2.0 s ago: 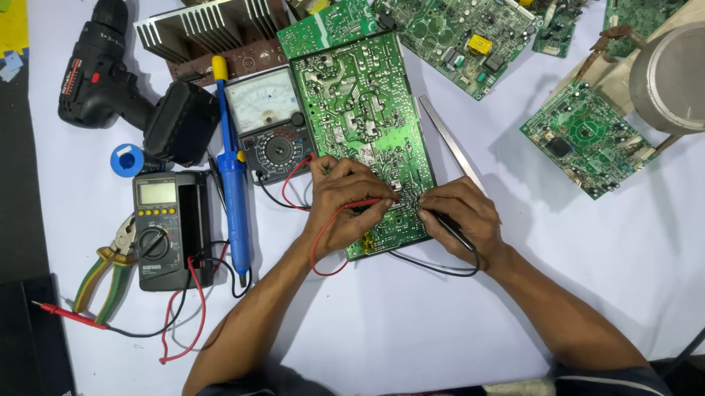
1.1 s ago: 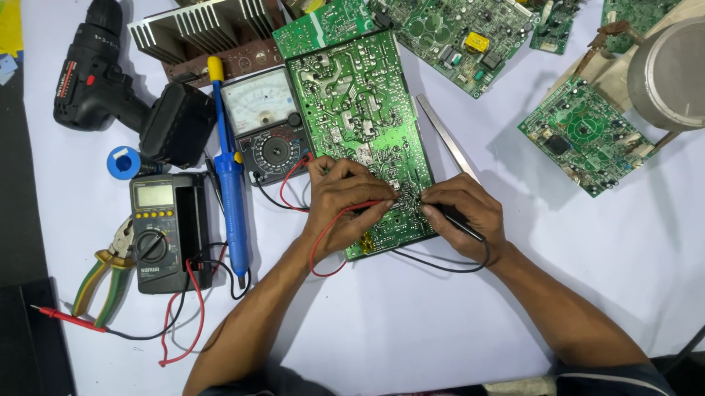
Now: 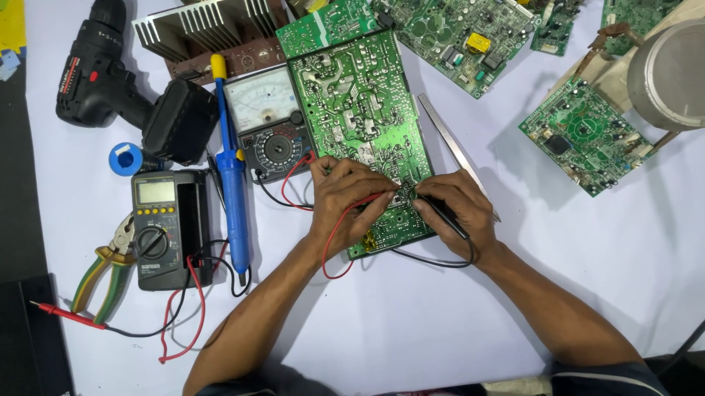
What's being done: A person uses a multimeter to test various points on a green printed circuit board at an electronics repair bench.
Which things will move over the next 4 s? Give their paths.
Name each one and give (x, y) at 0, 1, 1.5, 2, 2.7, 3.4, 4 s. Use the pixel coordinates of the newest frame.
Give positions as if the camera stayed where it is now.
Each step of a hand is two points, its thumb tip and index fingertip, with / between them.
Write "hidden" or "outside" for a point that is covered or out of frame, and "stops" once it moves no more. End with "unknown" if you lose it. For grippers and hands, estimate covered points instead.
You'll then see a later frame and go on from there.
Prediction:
red multimeter probe: (371, 198) (371, 199) (372, 210) (370, 209) (370, 217) stops
black multimeter probe: (443, 215) (456, 210) (458, 211) (460, 214) (467, 217) (474, 219) (474, 218)
left hand: (396, 192)/(397, 190) (399, 192)/(400, 189) (404, 195)/(408, 191) (404, 196)/(408, 192) (407, 202)/(414, 198) stops
right hand: (417, 198)/(417, 191) (430, 195)/(429, 189) (432, 196)/(430, 190) (431, 201)/(429, 195) (441, 203)/(438, 199) (444, 207)/(441, 208) (443, 200)/(439, 200)

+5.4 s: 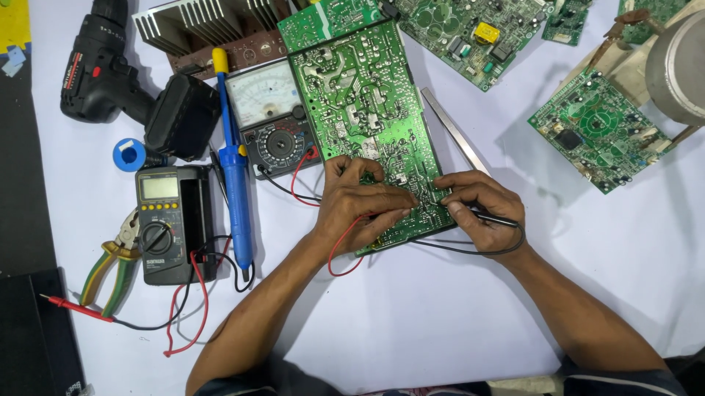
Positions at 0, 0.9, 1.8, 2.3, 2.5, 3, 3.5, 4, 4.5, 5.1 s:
red multimeter probe: (372, 215) (375, 213) (371, 211) (370, 209) (370, 210) (368, 209) (365, 205) (367, 208) (375, 199) (343, 229)
black multimeter probe: (485, 217) (478, 215) (474, 217) (474, 215) (471, 216) (473, 212) (466, 216) (458, 226) (454, 238) (446, 224)
left hand: (410, 208)/(414, 205) (407, 212)/(410, 210) (403, 209)/(404, 209) (405, 205)/(406, 204) (406, 204)/(407, 202) (405, 202)/(408, 200) (399, 200)/(405, 198) (399, 200)/(404, 197) (397, 203)/(399, 192) (364, 225)/(366, 218)
right hand: (452, 202)/(447, 205) (444, 206)/(438, 206) (440, 206)/(434, 202) (440, 204)/(434, 201) (438, 203)/(434, 198) (440, 199)/(436, 194) (432, 207)/(429, 199) (428, 213)/(426, 203) (420, 234)/(415, 227) (413, 218)/(412, 211)

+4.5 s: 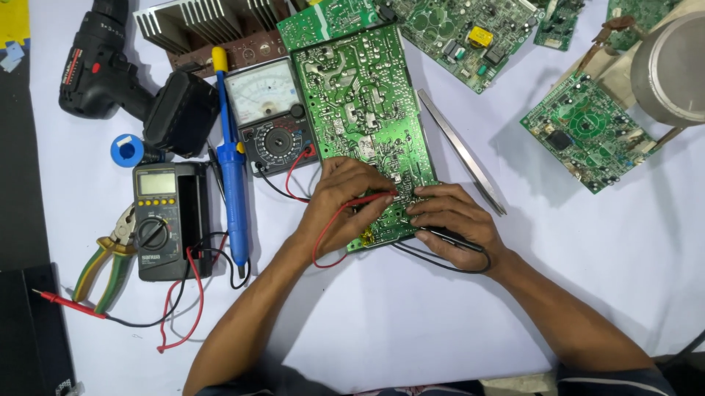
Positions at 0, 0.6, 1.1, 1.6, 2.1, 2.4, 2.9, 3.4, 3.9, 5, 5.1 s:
red multimeter probe: (372, 197) (340, 227) (338, 204) (329, 177) (331, 176) (333, 176) (320, 173) (318, 182) stops
black multimeter probe: (449, 236) (442, 222) (423, 186) (408, 170) (406, 169) (410, 170) (403, 171) (394, 174) (391, 176) stops
left hand: (394, 201)/(396, 190) (362, 222)/(364, 216) (357, 196)/(360, 189) (352, 164)/(352, 161) (354, 162)/(354, 157) (354, 162)/(355, 157) (336, 156)/(336, 152) (333, 162)/(335, 161) (334, 164)/(336, 165) (328, 165)/(328, 165) (327, 163)/(327, 162)
right hand: (416, 232)/(412, 225) (409, 216)/(408, 209) (389, 187)/(389, 177) (378, 162)/(380, 157) (380, 156)/(382, 154) (381, 157)/(387, 157) (375, 160)/(374, 153) (368, 168)/(363, 157) (369, 172)/(362, 164) stops

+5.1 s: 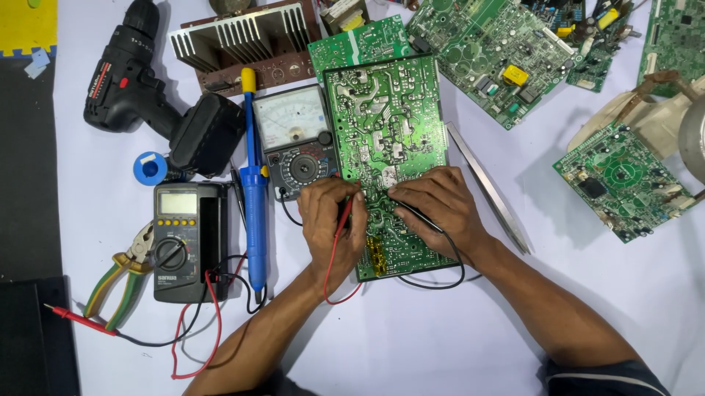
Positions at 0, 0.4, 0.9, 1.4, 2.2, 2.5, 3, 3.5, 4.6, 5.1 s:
right hand: (395, 207)/(388, 196) (391, 212)/(391, 199) (397, 209)/(388, 201) (396, 208)/(387, 201) (399, 208)/(392, 199) (404, 203)/(396, 197) (398, 208)/(386, 193) (395, 203)/(384, 181) (396, 207)/(383, 189) (389, 205)/(375, 180)

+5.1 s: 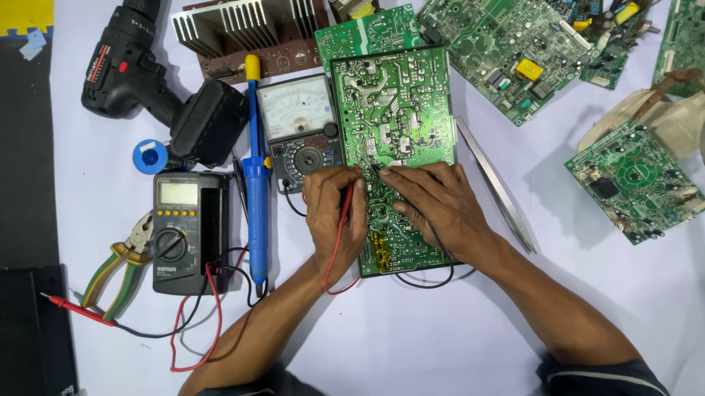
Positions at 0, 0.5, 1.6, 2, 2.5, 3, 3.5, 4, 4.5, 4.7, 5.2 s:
left hand: (361, 179)/(359, 179) (361, 178)/(360, 178) (362, 181)/(364, 181) (363, 184)/(364, 184) (359, 187)/(361, 187) (358, 189)/(362, 191) (367, 191)/(369, 193) (365, 188)/(366, 190) (366, 188)/(365, 190) (366, 188)/(366, 188) (372, 188)/(370, 192)
right hand: (395, 201)/(382, 175) (396, 198)/(382, 174) (400, 199)/(385, 181) (404, 202)/(388, 186) (405, 202)/(389, 188) (406, 205)/(391, 193) (411, 202)/(397, 194) (410, 204)/(395, 193) (411, 204)/(396, 195) (414, 201)/(402, 191) (408, 204)/(399, 192)

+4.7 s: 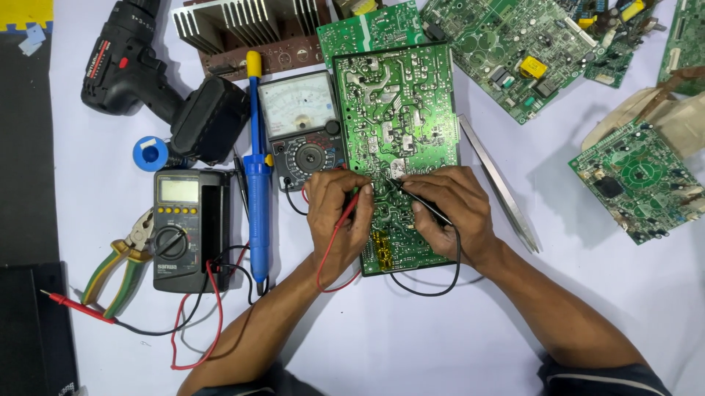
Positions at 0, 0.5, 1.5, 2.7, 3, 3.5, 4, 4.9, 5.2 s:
red multimeter probe: (351, 206) (351, 205) (345, 206) (345, 203) (342, 200) (343, 203) (346, 208) (337, 212) (337, 211)
black multimeter probe: (425, 204) (429, 210) (430, 210) (420, 208) (418, 207) (429, 217) (426, 215) (419, 220) (416, 222)
left hand: (367, 185)/(367, 185) (373, 185)/(370, 189) (366, 187)/(365, 191) (365, 186)/(365, 186) (361, 180)/(362, 183) (365, 184)/(364, 192) (367, 190)/(368, 196) (352, 191)/(357, 192) (355, 190)/(357, 189)
right hand: (415, 199)/(403, 188) (408, 202)/(400, 190) (407, 201)/(399, 193) (401, 199)/(390, 183) (400, 200)/(388, 185) (405, 209)/(397, 199) (405, 205)/(396, 196) (395, 212)/(382, 201) (392, 213)/(382, 202)

